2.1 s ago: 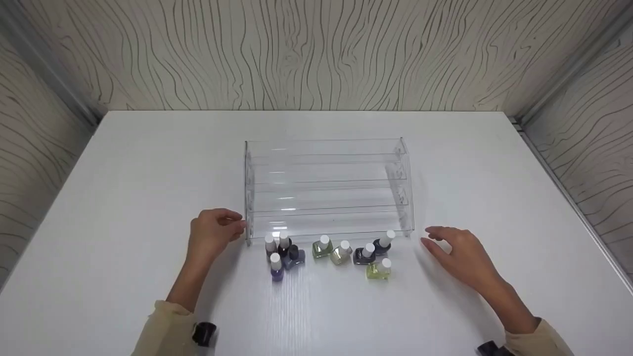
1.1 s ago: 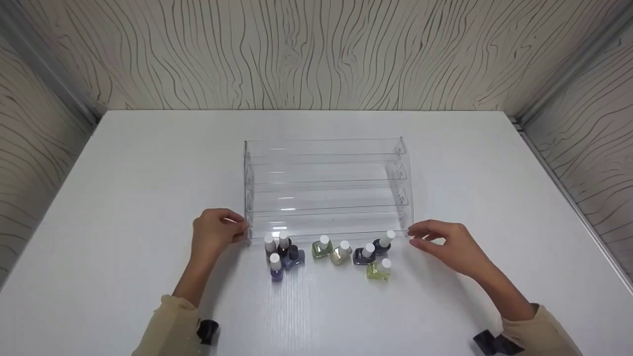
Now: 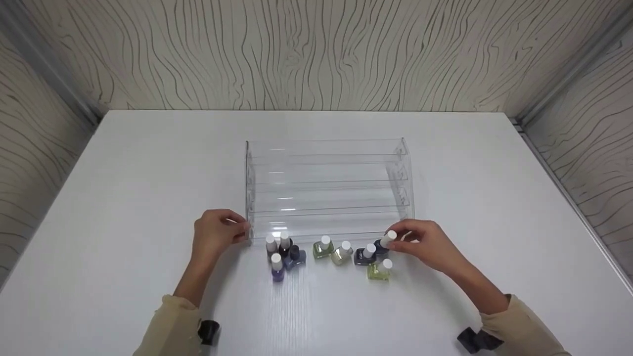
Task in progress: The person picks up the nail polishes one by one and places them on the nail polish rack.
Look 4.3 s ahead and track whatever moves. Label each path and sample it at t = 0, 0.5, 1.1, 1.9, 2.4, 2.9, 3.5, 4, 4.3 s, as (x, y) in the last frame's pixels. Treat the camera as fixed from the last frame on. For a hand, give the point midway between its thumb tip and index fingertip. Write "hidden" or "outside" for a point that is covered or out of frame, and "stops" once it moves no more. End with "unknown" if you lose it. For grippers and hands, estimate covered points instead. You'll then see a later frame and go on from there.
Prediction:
navy blue nail polish bottle with white cap: (385, 243) (385, 244) (386, 242) (391, 223) (390, 207) (384, 193) (377, 182) (363, 171) (354, 166)
right hand: (393, 249) (393, 249) (394, 248) (401, 229) (402, 210) (396, 196) (388, 183) (374, 172) (364, 166)

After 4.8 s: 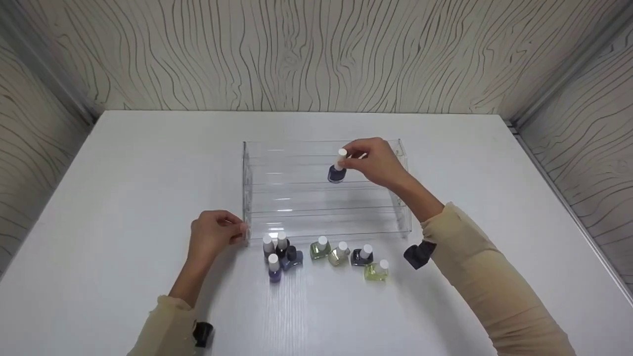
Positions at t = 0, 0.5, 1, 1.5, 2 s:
right hand: (348, 169) (345, 174) (346, 174) (357, 172) (369, 188)

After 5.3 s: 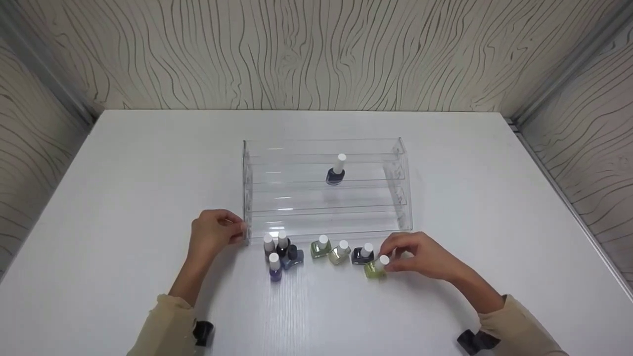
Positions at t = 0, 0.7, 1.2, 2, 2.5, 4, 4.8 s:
yellow-green nail polish bottle with white cap: (376, 267) (377, 265) (379, 263) (388, 246) (390, 230) (382, 191) (378, 173)
right hand: (390, 271) (390, 270) (393, 268) (401, 251) (403, 235) (395, 194) (389, 176)

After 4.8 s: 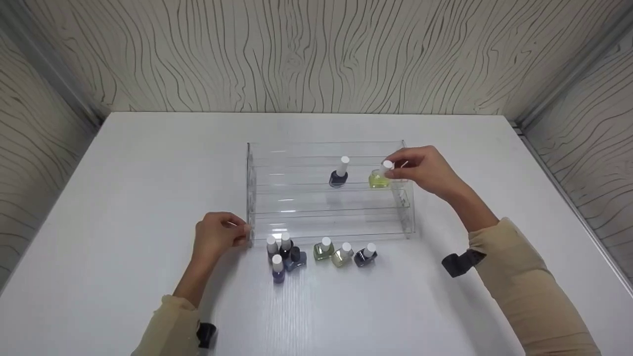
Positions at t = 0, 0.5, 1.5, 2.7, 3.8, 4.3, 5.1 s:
right hand: (392, 179) (387, 172) (383, 177) (381, 179) (398, 181) (395, 196) (390, 229)

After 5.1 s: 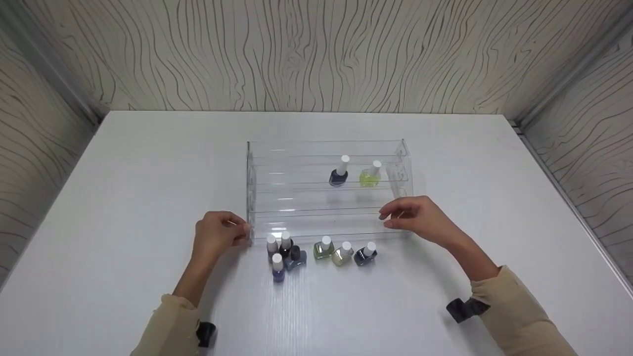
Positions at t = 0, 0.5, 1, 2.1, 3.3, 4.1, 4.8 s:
charcoal black nail polish bottle with white cap: (366, 255) (366, 255) (366, 255) (366, 255) (367, 253) (371, 246) (376, 236)
right hand: (390, 228) (385, 245) (380, 255) (377, 259) (378, 256) (383, 249) (388, 239)

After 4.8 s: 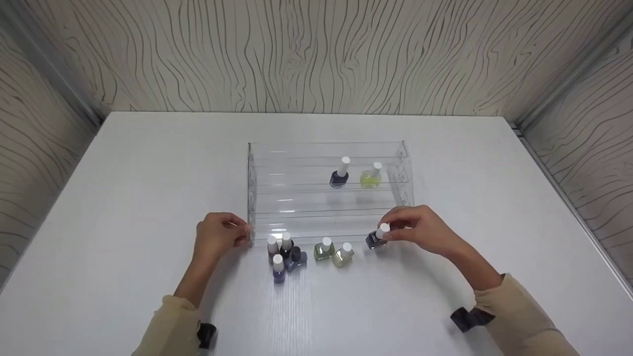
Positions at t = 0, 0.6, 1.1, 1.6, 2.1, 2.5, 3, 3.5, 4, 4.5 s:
charcoal black nail polish bottle with white cap: (377, 237) (381, 226) (387, 214) (393, 205) (397, 199) (399, 195) (402, 188) (406, 180) (405, 176) (403, 172)
right hand: (388, 241) (393, 229) (399, 218) (405, 208) (408, 202) (410, 198) (414, 190) (417, 183) (417, 177) (415, 173)

